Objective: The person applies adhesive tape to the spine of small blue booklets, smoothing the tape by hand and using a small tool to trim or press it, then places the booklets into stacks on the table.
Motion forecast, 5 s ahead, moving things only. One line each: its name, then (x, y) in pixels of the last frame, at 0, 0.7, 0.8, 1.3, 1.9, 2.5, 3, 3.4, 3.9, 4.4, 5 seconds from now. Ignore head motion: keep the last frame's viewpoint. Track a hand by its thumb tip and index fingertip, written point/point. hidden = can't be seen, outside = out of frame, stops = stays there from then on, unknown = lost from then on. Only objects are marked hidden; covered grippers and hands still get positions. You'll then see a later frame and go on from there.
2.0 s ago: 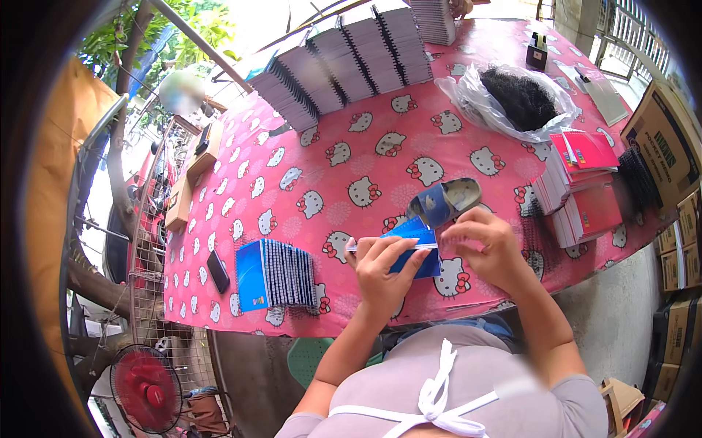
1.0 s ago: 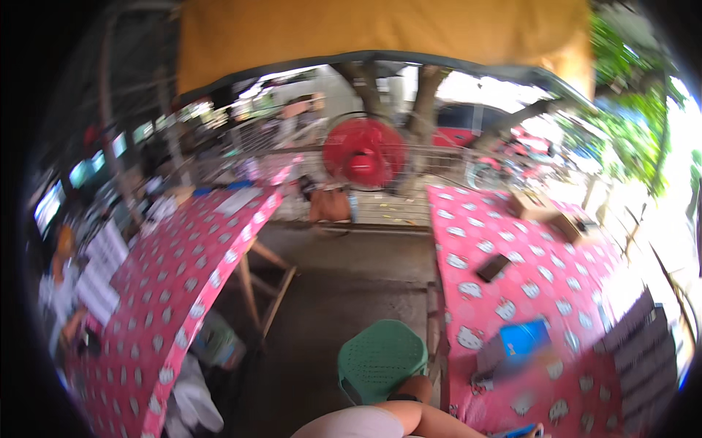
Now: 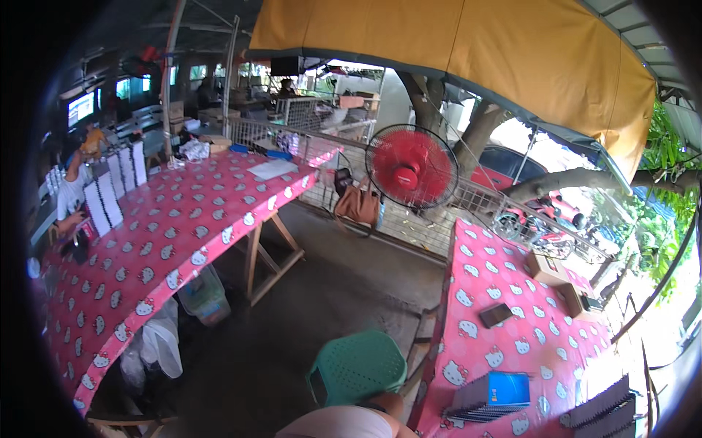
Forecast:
blue notebook: hidden hidden hidden hidden hidden outside outside outside outside outside (502, 385)
left hand: outside outside outside outside outside outside outside outside outside outside (485, 352)/(493, 357)
right hand: outside outside outside outside outside outside outside outside outside outside (522, 388)/(526, 384)

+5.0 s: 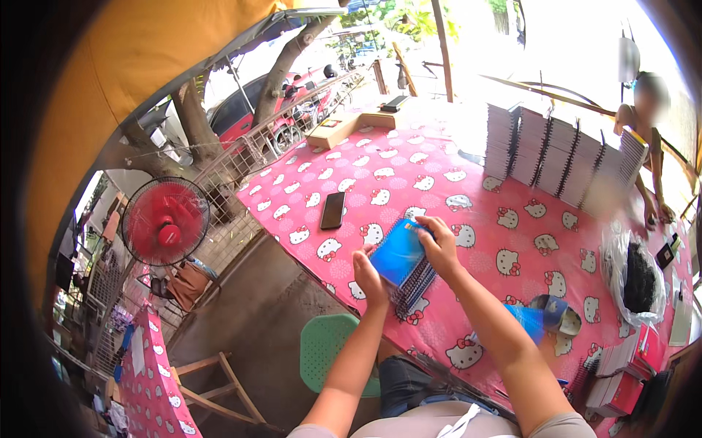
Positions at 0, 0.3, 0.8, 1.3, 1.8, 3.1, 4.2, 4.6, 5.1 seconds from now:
blue slide sandal: (555, 315) (555, 315) (555, 315) (555, 315) (555, 315) (555, 315) (555, 315) (555, 315) (598, 338)
blue notebook: (524, 322) (524, 322) (510, 327) (522, 330) (529, 329) (527, 324) stops
left hand: (353, 252)/(368, 240) (331, 268)/(351, 255) (466, 324)/(477, 317) (503, 325)/(486, 290) (505, 330)/(516, 303) (528, 335)/(530, 323) (526, 334)/(528, 323) stops
right hand: (420, 227)/(419, 219) (440, 225)/(448, 214) (534, 325)/(548, 318) (538, 329)/(546, 322) (532, 334)/(546, 328) (555, 345)/(562, 336) (544, 342)/(550, 331) (539, 337)/(549, 326) (564, 326)/(571, 308)

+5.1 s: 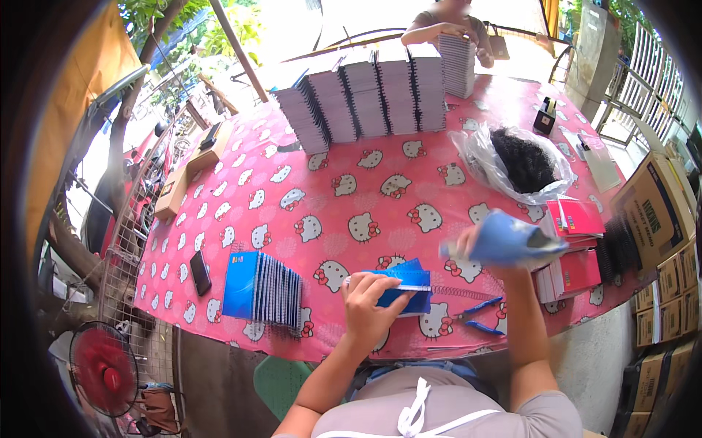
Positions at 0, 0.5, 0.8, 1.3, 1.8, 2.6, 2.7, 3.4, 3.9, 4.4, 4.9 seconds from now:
blue slide sandal: (505, 242) (427, 256) (422, 248) (390, 266) (413, 250) (432, 243) stops
blue-handled pliers: (476, 316) (476, 316) (476, 316) (476, 316) (476, 316) (468, 318) (445, 325) (467, 315) (465, 321) stops
blue notebook: (397, 291) (398, 293) (393, 295) (393, 296) (391, 289) (390, 282) (391, 286) (279, 286) (204, 239) (242, 283) (240, 282)
blue notebook: hidden hidden hidden hidden hidden hidden hidden (403, 289) (402, 287) (402, 288) (415, 279)
black spiral coil: (456, 292) (446, 284) (422, 283) (416, 285) (391, 274) (411, 282) (412, 286) (268, 246) (191, 218) (260, 281) hidden
left hand: (406, 291)/(396, 281) (405, 288)/(392, 272) (382, 287)/(367, 268) (362, 287)/(353, 271) (362, 287)/(356, 271) (403, 314)/(400, 309) (401, 314)/(397, 307) (256, 310)/(243, 301) (178, 243)/(182, 236) (221, 297)/(215, 293) outside
right hand: (454, 256)/(451, 234) (443, 261)/(435, 237) (431, 256)/(425, 236) (412, 261)/(402, 240) (424, 267)/(424, 242) (462, 333)/(467, 311) (444, 337)/(450, 312) (463, 323)/(471, 307) (419, 282)/(431, 264) (420, 283)/(429, 267) (430, 279)/(444, 267)

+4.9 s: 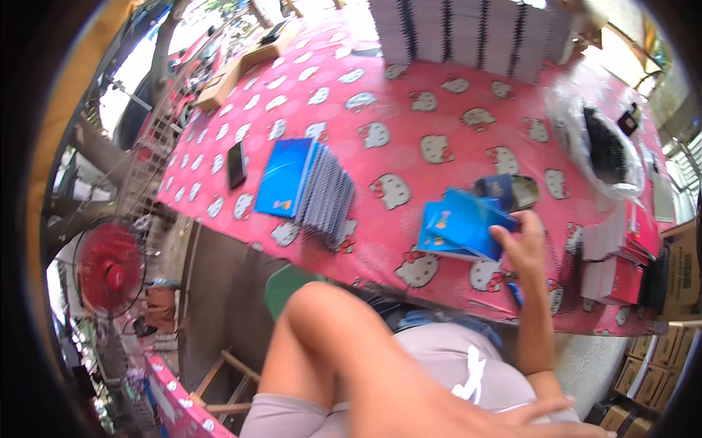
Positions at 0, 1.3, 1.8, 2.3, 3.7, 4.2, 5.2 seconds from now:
blue slide sandal: (506, 193) (506, 193) (506, 193) (506, 193) (496, 168) (525, 199) (525, 199)
blue notebook: (474, 222) (463, 209) (463, 210) (458, 215) (468, 224) (464, 219) (271, 182)
blue notebook: hidden hidden hidden hidden hidden (487, 235) (457, 231)
black spiral coil: hidden (517, 232) (511, 231) (508, 233) (475, 212) (478, 226) (293, 174)
left hand: outside (482, 225)/(484, 211) (483, 225)/(479, 210) (478, 228)/(476, 211) (433, 212)/(435, 194) (456, 251)/(458, 243) (276, 138)/(286, 129)
right hand: (491, 227)/(507, 219) (507, 231)/(503, 219) (505, 232)/(505, 218) (506, 222)/(508, 209) (514, 188)/(516, 165) (493, 298)/(507, 275) (488, 218)/(500, 206)

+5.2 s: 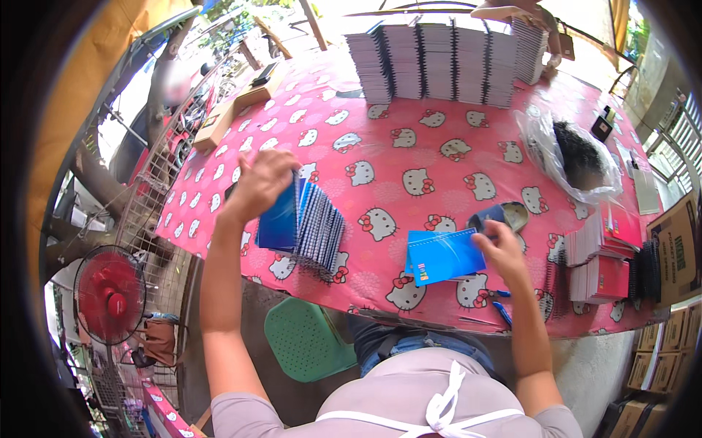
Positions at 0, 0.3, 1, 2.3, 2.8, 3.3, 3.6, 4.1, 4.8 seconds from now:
blue slide sandal: (498, 218) (498, 218) (498, 218) (498, 218) (495, 225) (504, 219) (519, 225) (471, 203) (500, 218)
blue notebook: (280, 215) (293, 203) stops
blue notebook: (448, 256) (461, 242) (443, 241) (443, 249) (445, 253) (451, 249) (450, 254) (449, 252) (466, 264)
black spiral coil: hidden hidden hidden (495, 260) (506, 265) (498, 252) (484, 249) (456, 240) (467, 262)
left hand: (282, 175)/(291, 168) (367, 212)/(351, 170) (462, 249)/(463, 237) (455, 258)/(456, 244) (458, 259)/(459, 248) (466, 248)/(457, 223) (447, 246)/(440, 217) (421, 241)/(419, 222) (458, 274)/(457, 254)
right hand: (475, 240)/(486, 229) (478, 245)/(487, 239) (546, 257)/(546, 247) (471, 254)/(479, 247) (511, 224)/(510, 208) (514, 230)/(510, 217) (495, 226)/(496, 208) (488, 215)/(486, 195) (481, 266)/(480, 253)

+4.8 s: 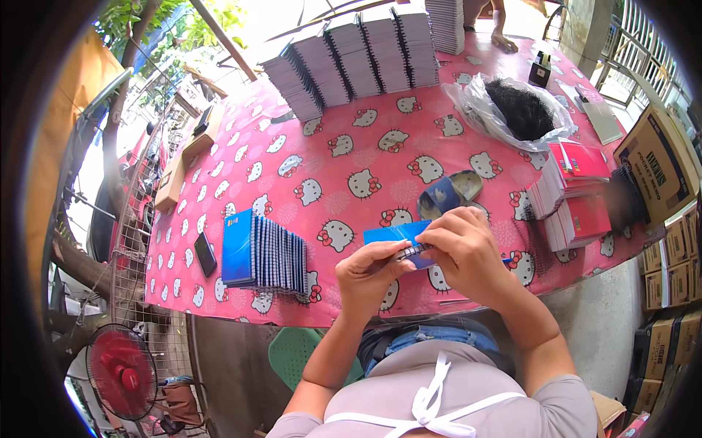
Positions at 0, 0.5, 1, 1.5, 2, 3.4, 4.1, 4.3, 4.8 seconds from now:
blue-handled pliers: (506, 261) (506, 261) (439, 278) (478, 268) hidden (489, 248) stops
blue notebook: (415, 253) (411, 246) (403, 240) (254, 227) (241, 246) (233, 252) stops
blue notebook: (386, 235) (386, 235) (386, 235) (386, 235) (386, 235) (408, 235) stops
black spiral coil: (415, 251) (420, 242) (420, 240) (221, 215) (223, 248) hidden hidden hidden hidden
left hand: (410, 265)/(401, 247) (403, 261)/(396, 250) (408, 269)/(403, 262) (225, 266)/(225, 277) (215, 272)/(218, 265) (375, 249)/(348, 220) (408, 240)/(400, 214) (419, 234)/(413, 225) (425, 236)/(415, 228)
right hand: (430, 251)/(423, 239) (453, 257)/(460, 226) (440, 288)/(445, 259) (477, 273)/(483, 255) (327, 205)/(331, 196) (417, 230)/(434, 208) (423, 239)/(435, 223) (494, 227)/(502, 210) (457, 229)/(454, 219)

